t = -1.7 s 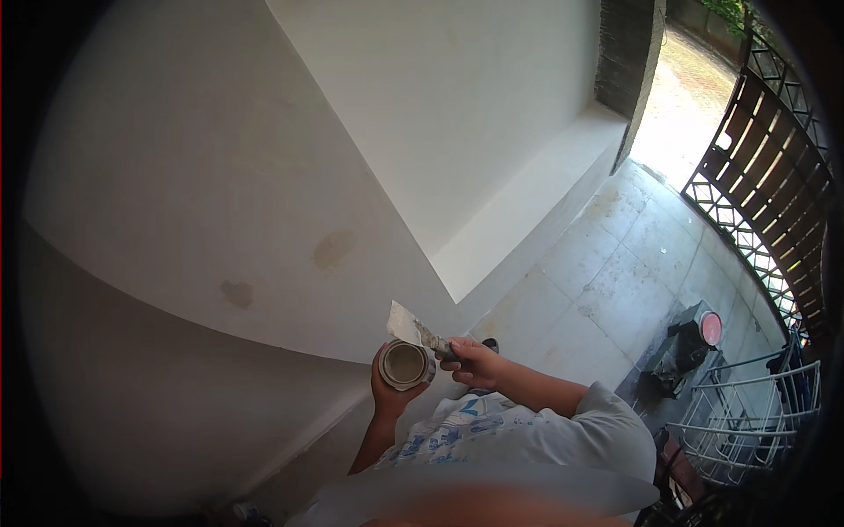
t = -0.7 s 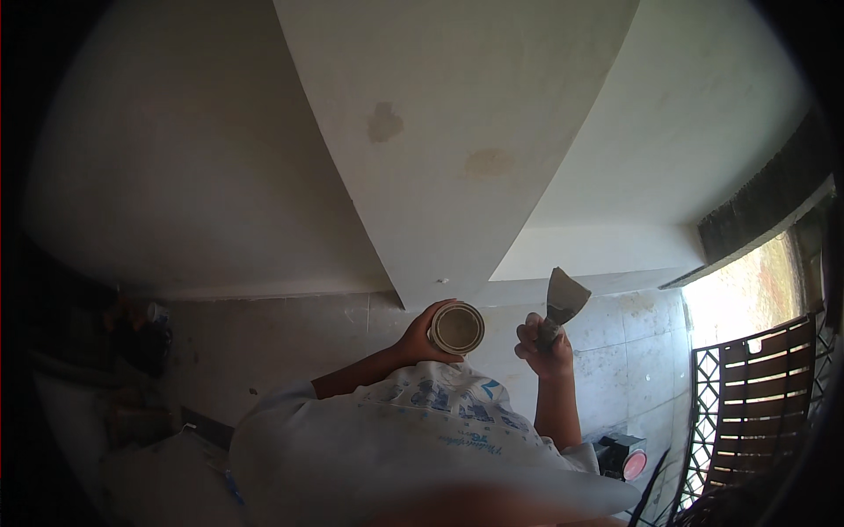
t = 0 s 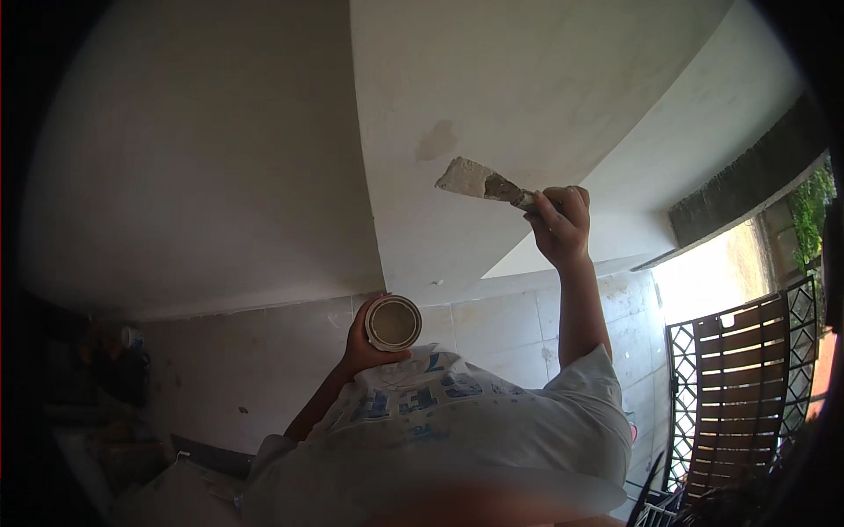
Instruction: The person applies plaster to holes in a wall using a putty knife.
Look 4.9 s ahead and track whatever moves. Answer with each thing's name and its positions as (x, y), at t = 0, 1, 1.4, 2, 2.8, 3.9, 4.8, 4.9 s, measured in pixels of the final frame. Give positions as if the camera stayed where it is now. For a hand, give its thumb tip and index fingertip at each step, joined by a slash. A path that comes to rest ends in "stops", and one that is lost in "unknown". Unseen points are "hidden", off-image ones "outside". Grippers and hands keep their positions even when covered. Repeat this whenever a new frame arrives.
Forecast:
open round tin of plaster: (393, 323) (359, 313) (357, 315) (352, 318) hidden (355, 327) (366, 332) (365, 339)
putty knife with dark handle: (502, 190) (504, 160) (519, 173) (521, 165) (485, 158) (568, 159) (470, 142) (517, 132)
left hand: (408, 356)/(382, 296) (373, 346)/(350, 285) (369, 350)/(348, 288) (366, 352)/(343, 292) unknown
right hand: (521, 214)/(529, 194) (528, 179)/(516, 165) (541, 187)/(536, 174) (540, 181)/(534, 168) (511, 176)/(496, 163) (574, 177)/(576, 161) (514, 155)/(503, 141) (541, 146)/(534, 133)

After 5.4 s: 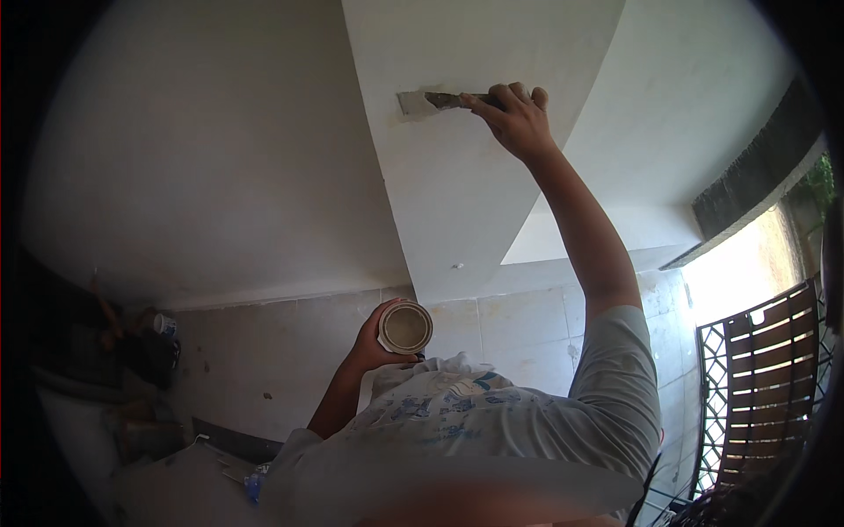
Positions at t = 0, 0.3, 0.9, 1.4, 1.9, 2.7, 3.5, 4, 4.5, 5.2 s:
open round tin of plaster: (405, 328) (414, 367) (446, 358) (416, 338) (348, 283) (342, 258) (338, 253) (334, 256) (334, 258) (424, 287)
putty knife with dark handle: (450, 100) (585, 173) (539, 342) (503, 269) (506, 165) (534, 157) (475, 141) (513, 148) (600, 275) (514, 359)
left hand: (415, 361)/(398, 300) (428, 399)/(403, 343) (457, 390)/(436, 332) (426, 371)/(408, 311) (355, 316)/(346, 259) (341, 287)/(347, 234) (339, 278)/(345, 231) (336, 281)/(339, 232) (336, 283)/(338, 233) (424, 317)/(423, 263)
right hand: (485, 108)/(466, 99) (600, 193)/(600, 178) (539, 345)/(530, 346) (517, 285)/(490, 283) (511, 174)/(521, 172) (535, 150)/(556, 166) (491, 132)/(516, 145) (532, 137)/(546, 149) (608, 282)/(599, 292) (521, 359)/(503, 372)

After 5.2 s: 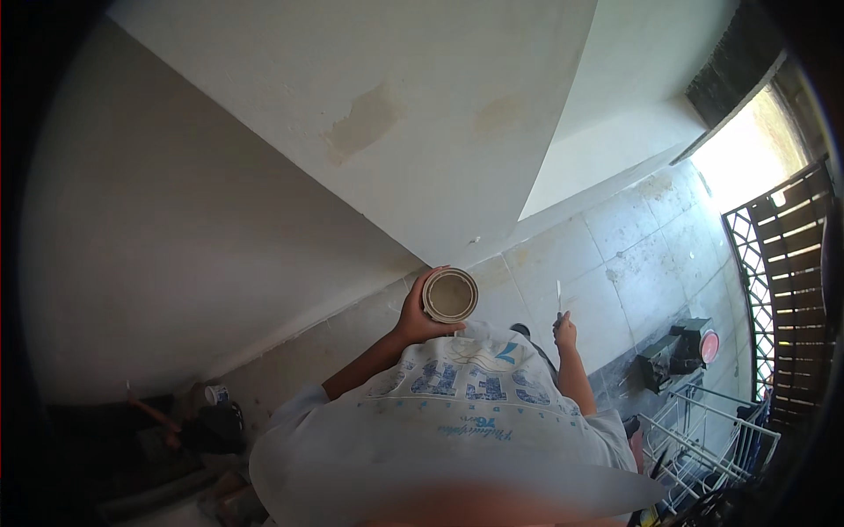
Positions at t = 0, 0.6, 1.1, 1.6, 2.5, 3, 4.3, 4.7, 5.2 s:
open round tin of plaster: (450, 295) (493, 332) (468, 350) (448, 352) (345, 402) (343, 421) (337, 454) (341, 451) (358, 456)
putty knife with dark handle: (559, 311) (603, 359) (544, 294) (525, 290) (471, 278) (426, 451) (332, 478) (342, 482) (350, 481)
left hand: (461, 328)/(439, 268) (517, 357)/(475, 313) (497, 366)/(445, 335) (479, 367)/(428, 338) (376, 411)/(323, 394) (386, 435)/(302, 405) (368, 444)/(306, 465) (374, 441)/(321, 461) (389, 449)/(326, 458)
right hand: (566, 309)/(552, 327) (596, 350)/(603, 366) (544, 290)/(552, 304) (538, 300)/(547, 311) (487, 287)/(489, 298) (470, 452)/(453, 443) (382, 497)/(389, 502) (382, 493)/(390, 497) (372, 486)/(368, 479)

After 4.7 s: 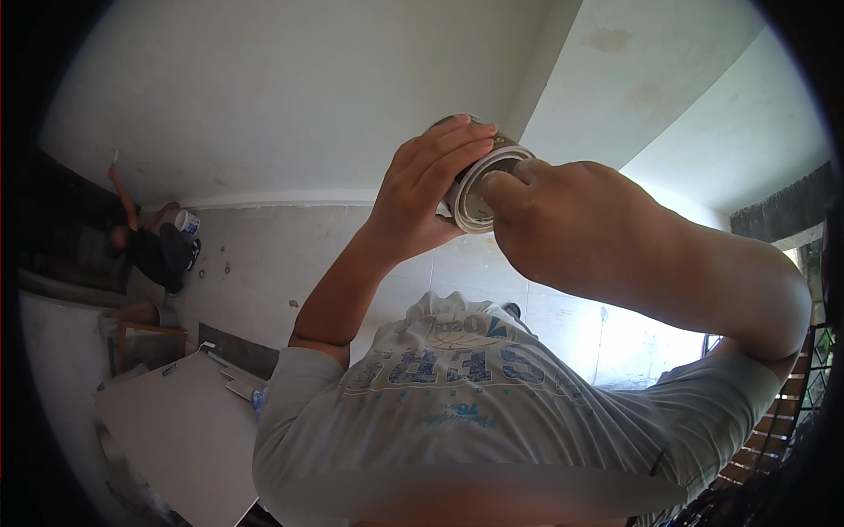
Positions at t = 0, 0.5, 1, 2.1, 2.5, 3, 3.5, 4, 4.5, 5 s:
open round tin of plaster: (477, 182) (482, 203) (482, 202) (563, 178) (600, 191) (550, 219) (510, 221) (440, 197) (420, 200) (408, 201)
putty knife with dark handle: (484, 192) (497, 194) (510, 201) (632, 178) (659, 174) (613, 210) (564, 199) (498, 184) (476, 198) (476, 207)
left hand: (491, 211)/(494, 147) (490, 235)/(489, 157) (488, 240)/(482, 158) (564, 218)/(594, 151) (591, 235)/(609, 152) (563, 253)/(537, 194) (532, 247)/(492, 202) (463, 222)/(421, 181) (433, 228)/(405, 180) (420, 229)/(397, 180)
right hand: (527, 223)/(544, 223) (525, 206)/(525, 196) (537, 212)/(538, 192) (638, 207)/(644, 199) (679, 163)/(668, 158) (625, 219)/(613, 224) (583, 216)/(561, 223) (510, 186)/(488, 206) (480, 204)/(459, 214) (488, 214)/(456, 224)

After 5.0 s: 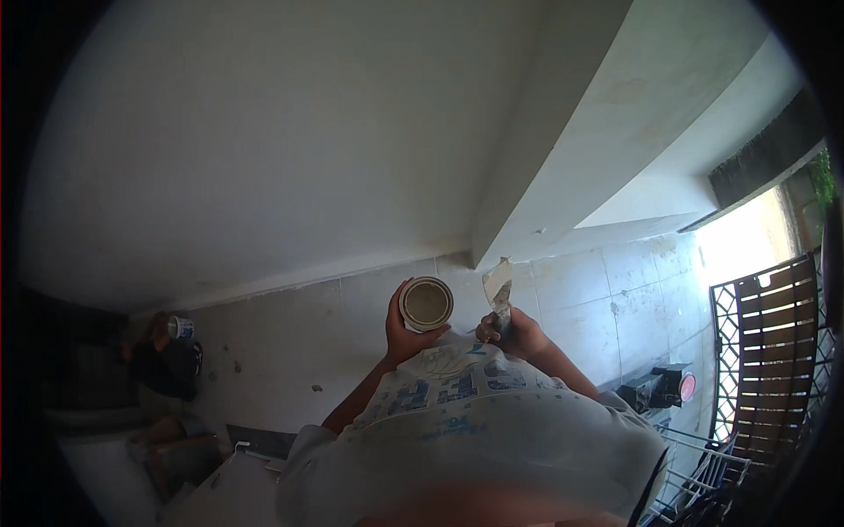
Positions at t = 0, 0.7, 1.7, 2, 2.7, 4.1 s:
open round tin of plaster: (426, 303) (423, 313) (460, 305) (484, 301) (545, 264) (510, 252)
putty knife with dark handle: (501, 302) (475, 301) (548, 296) (569, 289) (609, 261) (628, 156)
left hand: (446, 328)/(408, 283) (448, 336)/(403, 292) (469, 335)/(448, 278) (491, 331)/(476, 275) (550, 295)/(537, 238) (529, 277)/(490, 231)
right hand: (515, 307)/(487, 323) (490, 301)/(466, 328) (558, 315)/(537, 307) (574, 308)/(555, 296) (610, 277)/(604, 265) (637, 171)/(643, 154)

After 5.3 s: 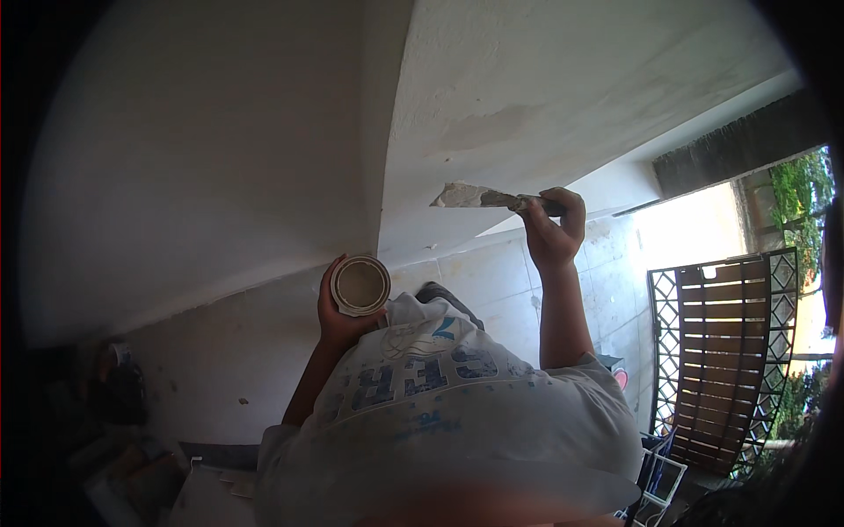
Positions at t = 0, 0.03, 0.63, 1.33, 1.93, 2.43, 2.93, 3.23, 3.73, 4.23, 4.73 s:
putty knife with dark handle: (498, 199) (498, 197) (535, 184) (528, 175) (535, 175) (567, 166) (535, 157) (523, 172) (570, 174) (538, 157) (499, 171)
right hand: (518, 205)/(522, 201) (518, 201)/(520, 198) (559, 190)/(553, 184) (553, 180)/(549, 180) (557, 180)/(554, 181) (583, 177)/(580, 174) (556, 169)/(548, 163) (547, 181)/(545, 180) (582, 180)/(580, 178) (555, 172)/(551, 165) (528, 182)/(521, 180)

